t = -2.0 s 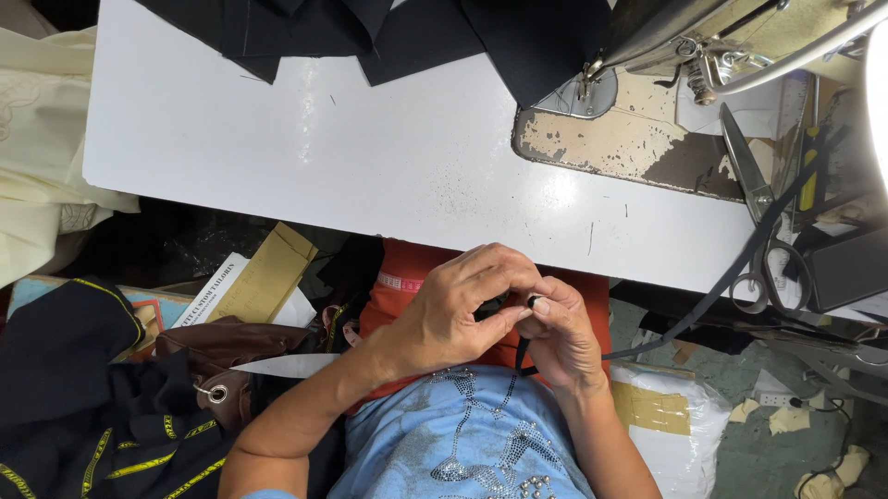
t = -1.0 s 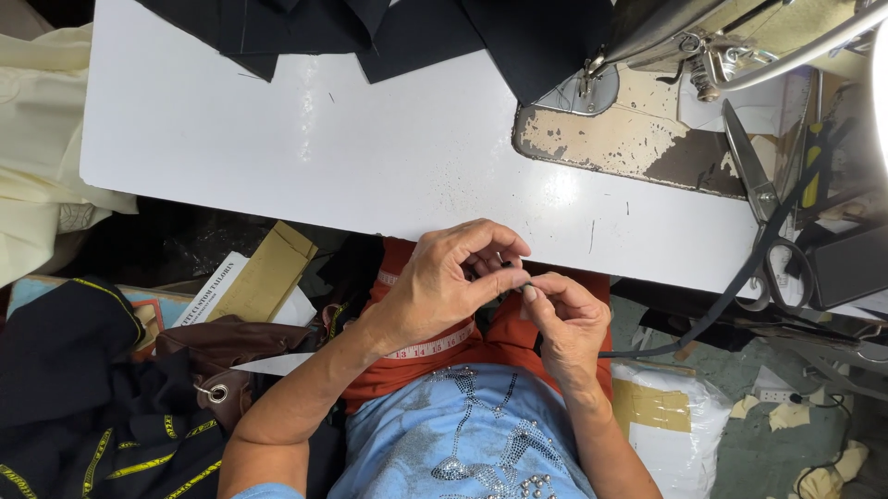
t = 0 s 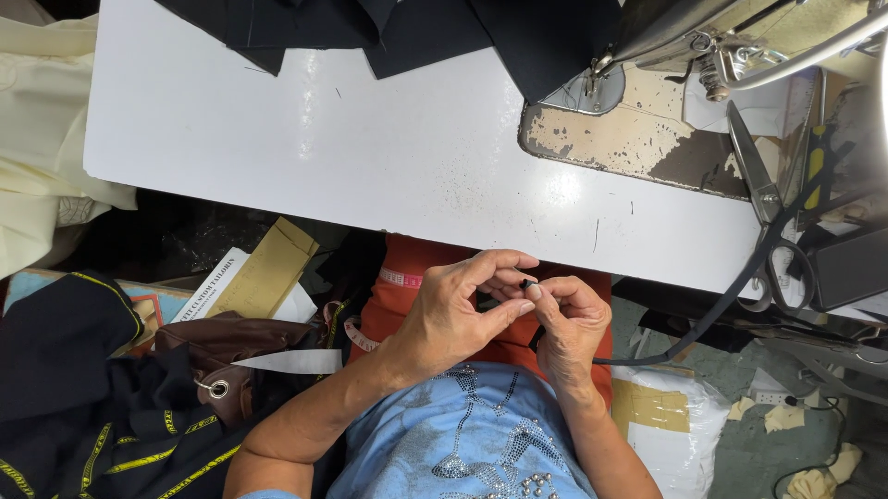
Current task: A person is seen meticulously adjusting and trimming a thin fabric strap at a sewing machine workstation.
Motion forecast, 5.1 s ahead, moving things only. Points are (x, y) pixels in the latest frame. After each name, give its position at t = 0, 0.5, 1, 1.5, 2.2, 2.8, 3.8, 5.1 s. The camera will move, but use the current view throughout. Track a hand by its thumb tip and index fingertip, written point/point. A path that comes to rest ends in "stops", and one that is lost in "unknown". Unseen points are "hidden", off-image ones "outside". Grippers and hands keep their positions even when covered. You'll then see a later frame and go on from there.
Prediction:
thin black fabric strap: (701, 327) (707, 331) (718, 330) (736, 322) (728, 328) (577, 345) (492, 265) (504, 252)
left hand: (532, 305)/(537, 264) (519, 270)/(517, 246) (550, 244)/(564, 228) (525, 284)/(521, 287) (537, 287)/(540, 260) (578, 267)/(582, 265) (606, 133)/(620, 125) (609, 136)/(613, 128)
right hand: (529, 282)/(533, 288) (525, 297)/(521, 299) (544, 280)/(535, 285) (544, 300)/(542, 301) (553, 291)/(544, 290) (619, 293)/(606, 264) (620, 147)/(632, 132) (603, 157)/(618, 144)

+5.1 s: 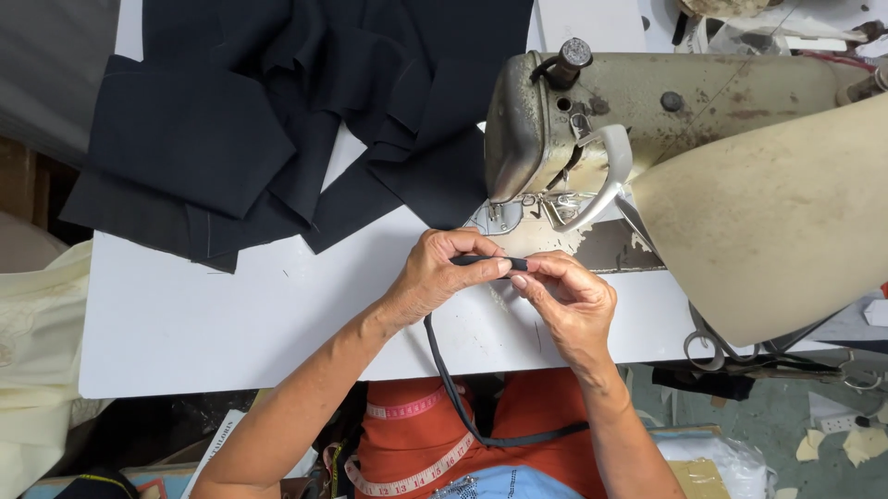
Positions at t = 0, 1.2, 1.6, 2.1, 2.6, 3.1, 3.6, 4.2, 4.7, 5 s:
thin black fabric strap: (450, 388) (460, 389) (455, 392) (452, 390) (451, 393) (442, 399) (470, 374) (463, 412) (496, 358) (481, 384)
left hand: (508, 269)/(511, 260) (516, 262)/(515, 262) (513, 257)/(513, 261) (512, 279)/(514, 271) (524, 277)/(525, 273) (513, 301)/(514, 279) (518, 349)/(522, 324) (486, 286)/(485, 270) (455, 341)/(431, 345) (456, 354)/(439, 351)
right hand: (515, 280)/(524, 266) (528, 262)/(524, 264) (524, 268)/(527, 265) (516, 280)/(527, 277) (528, 272)/(535, 269) (514, 277)/(519, 272) (575, 255)/(570, 268) (465, 365)/(496, 303) (518, 377)/(516, 352) (507, 410)/(496, 401)

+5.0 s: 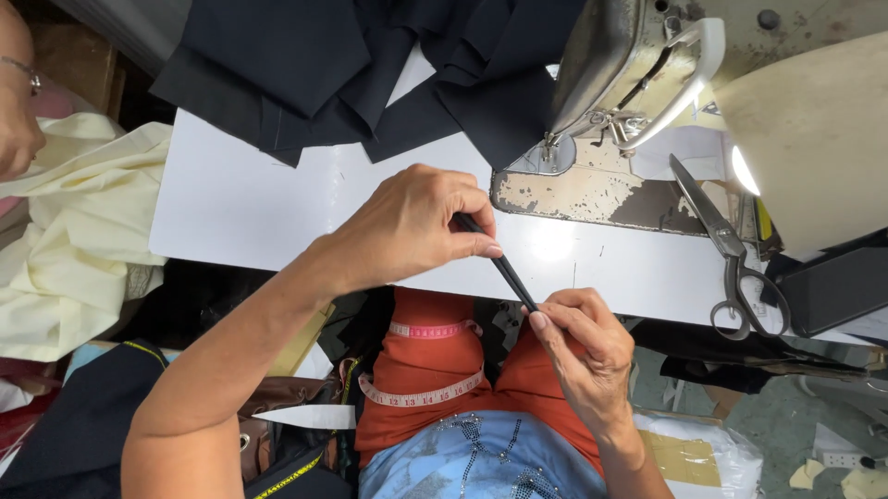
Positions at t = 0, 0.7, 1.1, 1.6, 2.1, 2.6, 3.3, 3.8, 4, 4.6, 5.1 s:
thin black fabric strap: (518, 286) (469, 251) (468, 243) (474, 265) (477, 256) (477, 254) (487, 280) (501, 285) (506, 291) (509, 309) (510, 316)
left hand: (500, 251)/(484, 247) (457, 207)/(441, 203) (459, 207)/(453, 187) (450, 205)/(448, 227) (465, 225)/(455, 218) (465, 234)/(460, 217) (450, 218)/(453, 237) (464, 276)/(460, 270) (477, 292)/(467, 281) (499, 310)/(489, 311) (495, 316)/(492, 319)
right hand: (537, 316)/(527, 308) (502, 318)/(482, 266) (495, 318)/(476, 259) (486, 306)/(483, 265) (515, 314)/(487, 275) (513, 314)/(491, 274) (515, 316)/(514, 318) (532, 303)/(535, 305) (533, 304)/(536, 302) (512, 317)/(509, 315) (523, 321)/(522, 337)

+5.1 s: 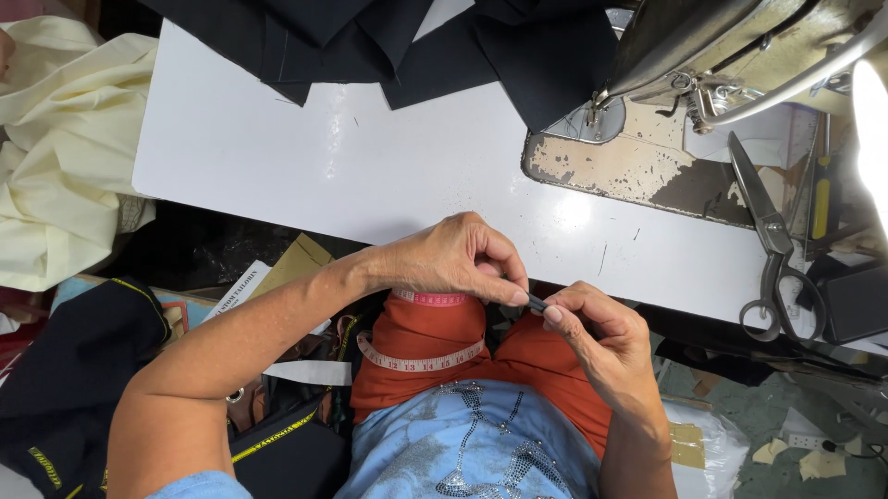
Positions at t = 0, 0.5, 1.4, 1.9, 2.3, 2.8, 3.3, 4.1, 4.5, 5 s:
thin black fabric strap: (538, 304) (533, 301) (528, 297) (528, 297) (541, 266) (555, 244) (548, 251) (549, 241) (565, 215) (587, 172)
left hand: (524, 303)/(519, 305) (525, 302)/(526, 300) (516, 292)/(514, 294) (503, 284)/(508, 291) (521, 224)/(501, 238) (551, 226)/(544, 216) (564, 239)/(555, 211) (563, 211)/(547, 194) (584, 198)/(568, 170) (593, 180)/(596, 137)
right hand: (552, 310)/(548, 326) (531, 311)/(531, 308) (530, 296)/(529, 298) (540, 301)/(535, 299) (558, 297)/(554, 287) (569, 281)/(557, 268) (559, 294)/(547, 263) (544, 275)/(548, 257) (549, 248)/(561, 233) (560, 222)/(578, 203)

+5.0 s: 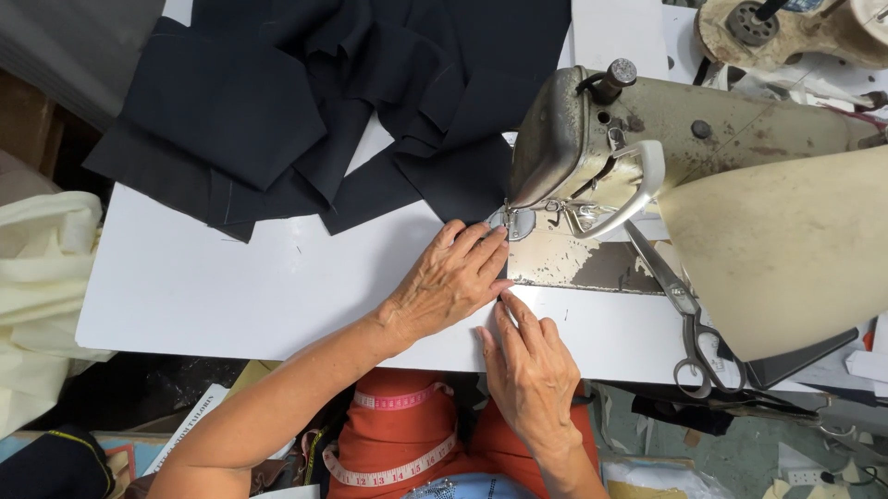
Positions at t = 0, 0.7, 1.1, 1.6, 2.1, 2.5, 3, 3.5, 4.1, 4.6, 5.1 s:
thin black fabric strap: (502, 274) (502, 262) (502, 263) (501, 264) (501, 263) (499, 263) (495, 264) (507, 296) (548, 285) (545, 290) (527, 289)
left hand: (512, 278)/(504, 244) (509, 270)/(506, 233) (509, 269)/(506, 235) (506, 273)/(508, 238) (505, 269)/(507, 236) (500, 262)/(503, 240) (487, 263)/(503, 237) (482, 258)/(506, 256) (515, 260)/(509, 262) (527, 276)/(518, 281) (514, 269)/(512, 275)
right hand: (486, 323)/(499, 304) (489, 312)/(499, 293) (489, 314)/(498, 294) (488, 311)/(498, 292) (486, 311)/(496, 290) (483, 306)/(494, 286) (490, 293)/(496, 271) (505, 325)/(519, 311) (575, 310)/(579, 311) (565, 297)/(564, 302) (538, 304)/(537, 302)

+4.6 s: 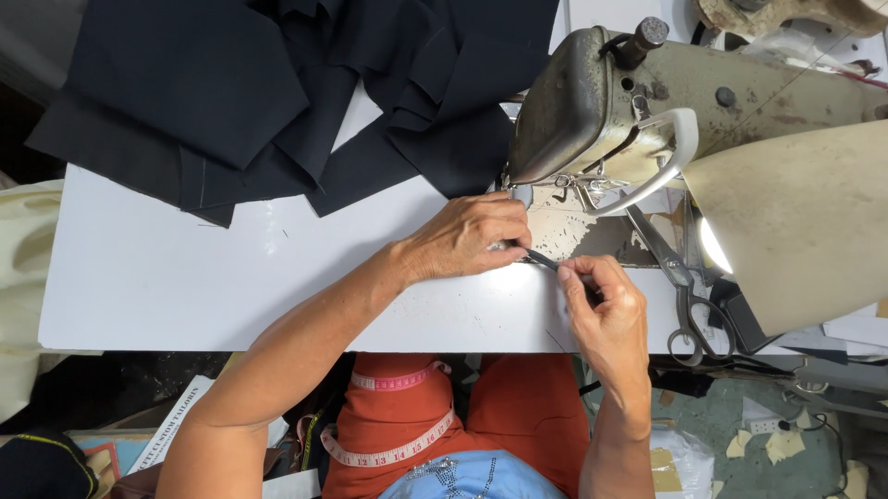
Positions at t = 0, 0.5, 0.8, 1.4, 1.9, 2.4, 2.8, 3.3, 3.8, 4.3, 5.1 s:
thin black fabric strap: (544, 261) (527, 259) (534, 256) (531, 257) (537, 272) (540, 279) (542, 284) (535, 299) (514, 268) (523, 271) (513, 272)
left hand: (525, 247)/(517, 252) (513, 240)/(511, 246) (517, 242)/(516, 241) (523, 251)/(517, 249) (527, 264)/(518, 259) (528, 272)/(520, 270) (534, 278)/(526, 275) (538, 279)/(517, 276) (522, 314)/(520, 305) (526, 299)/(526, 298) (492, 237)/(518, 222)
right hand: (565, 266)/(563, 272) (539, 274)/(536, 273) (546, 266)/(544, 265) (534, 263)/(533, 264) (550, 276)/(549, 287) (553, 282)/(553, 293) (550, 288)/(554, 292) (533, 312)/(542, 314) (520, 241)/(515, 230) (525, 260)/(509, 255) (520, 276)/(512, 280)

